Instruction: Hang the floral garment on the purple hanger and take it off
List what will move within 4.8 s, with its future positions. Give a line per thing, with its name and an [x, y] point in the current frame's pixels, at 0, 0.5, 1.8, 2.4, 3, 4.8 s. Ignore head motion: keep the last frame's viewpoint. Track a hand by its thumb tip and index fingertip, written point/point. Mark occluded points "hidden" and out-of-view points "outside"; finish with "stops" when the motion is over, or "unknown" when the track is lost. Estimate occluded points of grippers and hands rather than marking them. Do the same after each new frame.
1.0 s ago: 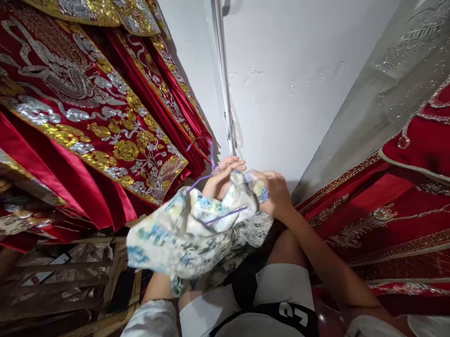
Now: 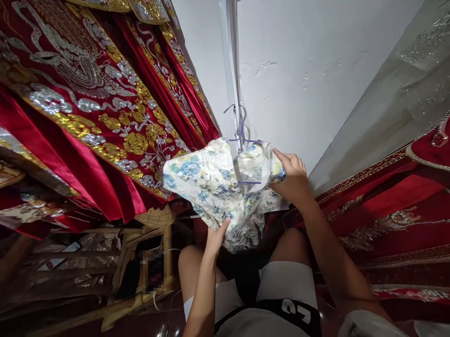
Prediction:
white and blue floral top: [226, 190] [231, 192] [256, 191] [251, 183] [247, 229] [257, 202]
purple wire hanger: [244, 154] [245, 145] [245, 145] [245, 145] [245, 145] [250, 148]
left hand: [229, 217]/[221, 208] [233, 225]/[228, 215] [247, 162]/[250, 163] [205, 179]/[206, 189] [243, 197]/[246, 195] [212, 159]/[222, 154]
right hand: [270, 178]/[272, 150] [247, 208]/[248, 219] [244, 160]/[246, 171] [249, 195]/[248, 206] [243, 207]/[234, 208] [302, 179]/[304, 159]

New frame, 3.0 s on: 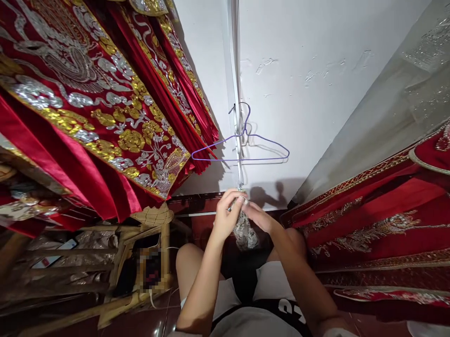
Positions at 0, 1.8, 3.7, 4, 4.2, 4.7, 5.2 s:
white and blue floral top: [245, 230] [255, 202] hidden hidden hidden [232, 194] [229, 193]
purple wire hanger: [241, 145] [252, 149] hidden hidden hidden [235, 149] [235, 149]
left hand: [242, 198]/[245, 196] [210, 158]/[221, 153] unknown
right hand: [241, 207]/[233, 208] [301, 180]/[304, 159] [280, 224]/[266, 216] [272, 223]/[258, 219] [265, 225]/[252, 224] [241, 222]/[242, 234] [249, 219]/[254, 228]

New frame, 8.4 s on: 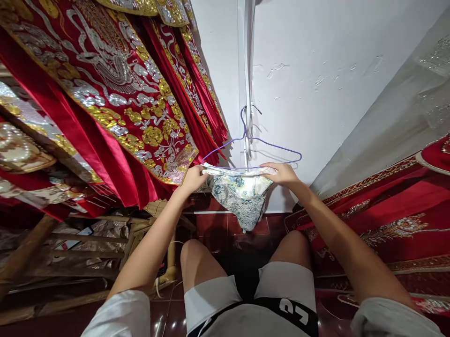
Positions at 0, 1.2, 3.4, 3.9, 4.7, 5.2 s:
white and blue floral top: [241, 193] [259, 197] [245, 186] [243, 192] [242, 190] [251, 185]
purple wire hanger: [247, 150] [250, 147] [265, 137] [249, 149] stops
left hand: [208, 174]/[206, 178] [220, 159]/[224, 154] [216, 183]/[220, 180] [231, 206]/[228, 199] [236, 213]/[230, 203] [205, 228]/[200, 223]
right hand: [264, 175]/[260, 168] [299, 168]/[294, 158] [282, 167]/[297, 139] [268, 198]/[265, 200] [248, 212]/[251, 221] [253, 213]/[256, 222]

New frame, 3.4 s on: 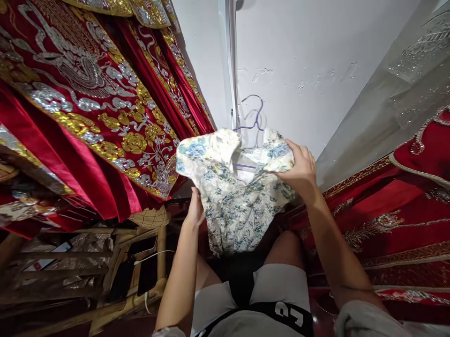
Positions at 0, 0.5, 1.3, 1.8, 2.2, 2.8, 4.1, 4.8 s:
white and blue floral top: [236, 190] [233, 196] [233, 194] [242, 188] [246, 183] [242, 182] [242, 185] [234, 228]
purple wire hanger: [252, 140] [237, 153] stops
left hand: [205, 188]/[210, 185] [222, 212]/[219, 203] [226, 219]/[221, 208] [196, 235]/[191, 230] [158, 269]/[146, 272] [243, 217]/[244, 216] [194, 189]/[196, 189] [233, 200]/[234, 202]
right hand: [271, 169]/[284, 142] [258, 201]/[255, 204] [239, 216]/[242, 226] [244, 217]/[247, 226] [247, 217]/[251, 227] [239, 216]/[242, 227] [242, 205]/[244, 217] [236, 212]/[232, 220]

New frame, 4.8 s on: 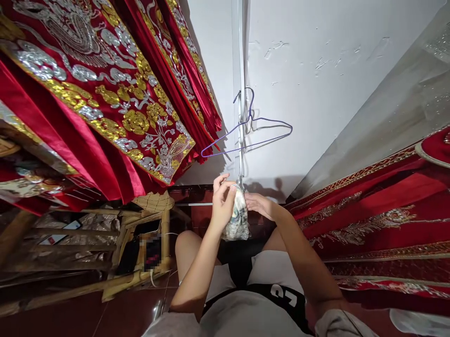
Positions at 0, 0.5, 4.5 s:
white and blue floral top: [237, 215] [242, 201] [232, 186]
left hand: [237, 188]/[238, 191] [230, 209]/[226, 217] [221, 215]/[219, 209]
right hand: [239, 200]/[235, 208] [249, 163]/[244, 158] [237, 212]/[240, 219]

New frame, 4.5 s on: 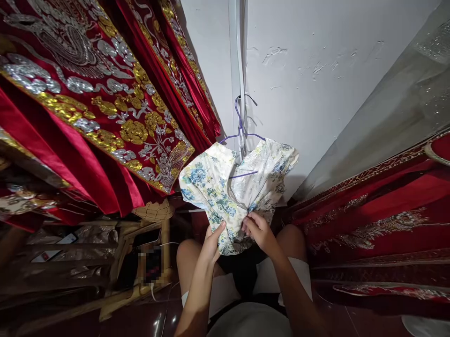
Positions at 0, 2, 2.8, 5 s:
white and blue floral top: [233, 192] [238, 191] [253, 209] [241, 192]
left hand: [224, 222]/[221, 216] [195, 194]/[196, 196] [241, 222]/[238, 225] [181, 158]/[196, 159]
right hand: [240, 219]/[243, 226] [245, 207]/[246, 217] [257, 179]/[248, 174] [310, 152]/[283, 158]

